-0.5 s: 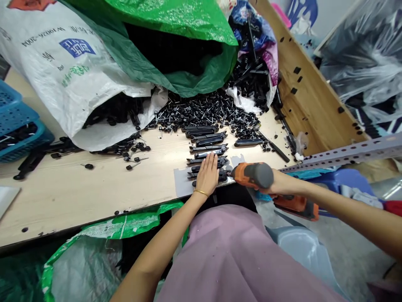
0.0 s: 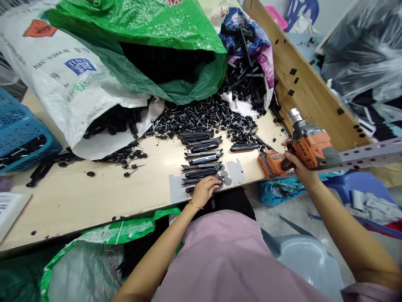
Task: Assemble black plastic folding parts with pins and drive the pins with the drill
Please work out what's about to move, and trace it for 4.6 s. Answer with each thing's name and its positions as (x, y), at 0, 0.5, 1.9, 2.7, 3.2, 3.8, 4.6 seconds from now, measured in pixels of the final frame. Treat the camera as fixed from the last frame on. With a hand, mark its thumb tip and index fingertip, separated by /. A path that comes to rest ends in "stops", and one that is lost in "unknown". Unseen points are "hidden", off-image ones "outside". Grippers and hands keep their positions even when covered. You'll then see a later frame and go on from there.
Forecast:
left hand: (218, 185)/(222, 183) (218, 184)/(222, 183) (215, 208)/(211, 195) (212, 199)/(210, 185) (205, 201)/(200, 181) (197, 199)/(195, 191) (202, 179)/(196, 171)

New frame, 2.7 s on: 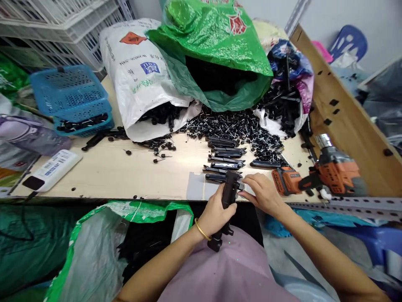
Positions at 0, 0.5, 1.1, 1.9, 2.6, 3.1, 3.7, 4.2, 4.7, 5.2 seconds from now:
bunch of assembled black folding parts: (225, 164) (225, 164) (225, 164) (225, 164) (225, 164) (222, 168) (225, 169) (227, 174) (163, 224) (137, 254)
left hand: (233, 204)/(233, 190) (224, 205)/(223, 184) (214, 200)/(213, 192) (223, 182)/(217, 173) (223, 184)/(218, 174) (214, 184)/(215, 182) (218, 175)/(216, 171) (216, 175)/(218, 170) (151, 239)/(155, 233) (123, 244)/(112, 239)
right hand: (243, 191)/(242, 183) (234, 187)/(234, 194) (237, 181)/(237, 187) (235, 180)/(235, 179) (233, 176)/(239, 182) (225, 143)/(227, 141) (227, 150)/(230, 151) (238, 165)/(236, 161) (166, 228)/(169, 194) (153, 237)/(152, 220)

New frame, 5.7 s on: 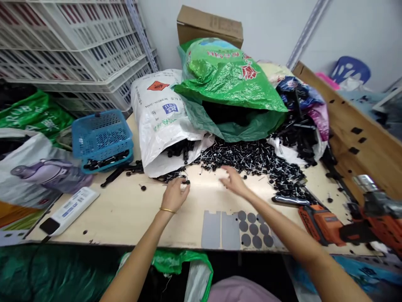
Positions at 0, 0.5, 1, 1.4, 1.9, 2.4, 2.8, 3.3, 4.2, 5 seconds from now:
black plastic channel body: hidden hidden hidden (238, 142) (247, 146) (249, 200) (246, 207) (247, 209) (245, 209) (241, 208)
black ball-ended plastic arm: hidden hidden hidden hidden (220, 187) (230, 205) (235, 205) (237, 203) (237, 204) (236, 209)
left hand: (188, 187)/(187, 184) (207, 192)/(203, 178) (207, 191)/(204, 178) (188, 156)/(185, 150) (219, 189)/(218, 185) (231, 208)/(230, 203) (237, 208)/(235, 200) (238, 208)/(238, 199) (239, 205)/(240, 198) (239, 212)/(239, 198)
right hand: (221, 180)/(220, 169) (235, 124)/(242, 113) (240, 131)/(243, 121) (239, 149)/(243, 141) (246, 154)/(254, 147) (247, 201)/(244, 195) (244, 210)/(243, 198) (247, 214)/(243, 199) (247, 216)/(241, 199) (244, 210)/(239, 202)

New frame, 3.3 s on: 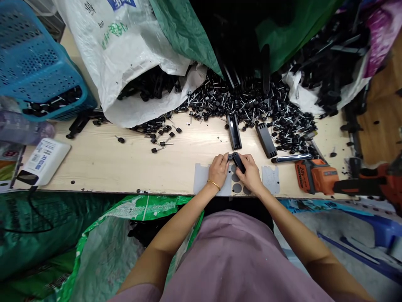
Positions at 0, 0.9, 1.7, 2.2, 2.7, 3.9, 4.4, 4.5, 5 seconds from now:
black plastic channel body: (239, 163) (237, 163) (233, 162) (234, 166) (240, 174) (227, 165) (226, 164) (226, 163) (213, 155)
black ball-ended plastic arm: (229, 158) (228, 158) (226, 164) (224, 165) (222, 170) hidden hidden hidden (212, 181)
black forked plastic arm: hidden hidden hidden hidden hidden hidden (303, 64) (310, 71) (248, 174)
black plastic channel body: (234, 132) (234, 132) (234, 132) (234, 132) (239, 137) stops
left hand: (230, 162)/(230, 153) (230, 160)/(233, 152) (230, 166)/(232, 152) (228, 167)/(232, 156) (227, 171)/(226, 158) (227, 166)/(231, 161) (224, 165)/(230, 161) (224, 165)/(230, 161) (214, 158)/(212, 154)
right hand: (238, 168)/(235, 154) (238, 169)/(233, 153) (235, 164)/(231, 156) (239, 162)/(233, 162) (244, 152)/(245, 144) (299, 81)/(312, 71) (301, 59)/(313, 50) (305, 67)/(321, 56) (266, 171)/(255, 167)

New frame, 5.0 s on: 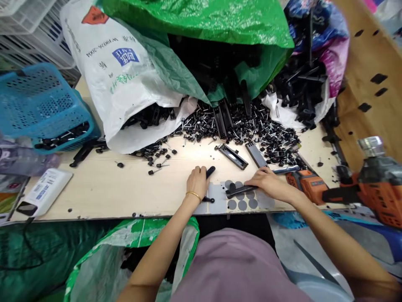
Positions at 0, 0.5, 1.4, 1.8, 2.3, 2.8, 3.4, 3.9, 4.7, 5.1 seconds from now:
black plastic channel body: (207, 174) (230, 189) (234, 206) (237, 209) (239, 207) (222, 191) (226, 189) (230, 185) (226, 185) (226, 186)
black ball-ended plastic arm: (208, 200) (216, 212) (237, 246) (238, 251) (236, 247) hidden hidden (217, 204) (213, 198) (213, 198)
black forked plastic arm: (241, 190) (244, 180) (243, 177) (246, 176) (255, 180) (255, 190) (255, 188) (258, 185) (257, 185) (250, 187)
metal pin with black knob: hidden hidden hidden hidden hidden hidden hidden hidden (257, 145) (250, 179)
left hand: (209, 176)/(206, 172) (231, 194)/(228, 188) (233, 213)/(235, 201) (232, 217)/(235, 206) (231, 213)/(234, 203) (225, 192)/(231, 187) (229, 198)/(233, 186) (234, 181)/(238, 169) (204, 185)/(207, 183) (204, 187)/(208, 188)
right hand: (258, 186)/(247, 183) (240, 190)/(241, 193) (238, 185)/(239, 198) (240, 186)/(240, 200) (246, 187)/(243, 200) (244, 199)/(243, 203) (238, 198)/(235, 187) (262, 143)/(259, 138) (257, 147)/(256, 142) (254, 179)/(249, 173)

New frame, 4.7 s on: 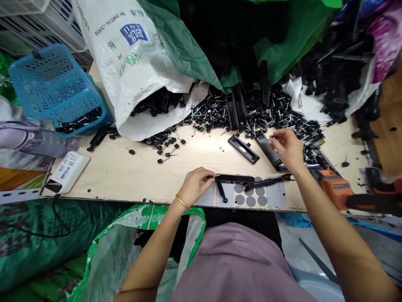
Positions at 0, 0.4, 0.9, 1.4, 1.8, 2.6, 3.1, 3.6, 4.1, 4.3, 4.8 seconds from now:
black plastic channel body: (235, 179) (235, 180) (236, 178) (235, 177) (234, 178) (235, 178) (236, 177) (238, 179) (229, 193) (237, 257) (229, 288)
black ball-ended plastic arm: (221, 191) (221, 191) (223, 192) (223, 192) (223, 192) (224, 193) (224, 191) (223, 191) (200, 187) (245, 274) (225, 274)
black forked plastic arm: (270, 182) (261, 183) (270, 182) (270, 182) (270, 183) (269, 185) (273, 188) (279, 189) (259, 211) (266, 267) (255, 291)
metal pin with black knob: (272, 138) (261, 174) (256, 176) hidden hidden hidden hidden hidden hidden hidden hidden
left hand: (212, 177)/(216, 175) (212, 180)/(216, 181) (219, 179)/(221, 175) (219, 179)/(220, 175) (219, 179)/(220, 175) (220, 179)/(221, 176) (222, 179)/(221, 175) (222, 194)/(230, 174) (235, 201)/(251, 189) (240, 268)/(259, 240) outside/(245, 265)
right hand: (272, 140)/(272, 134) (266, 175)/(261, 168) (262, 182)/(250, 178) (258, 192)/(258, 176) (255, 188)/(254, 176) (256, 187)/(254, 176) (253, 187)/(255, 173) (254, 187)/(255, 170) (267, 213)/(263, 205) (268, 260)/(271, 260) outside/(254, 292)

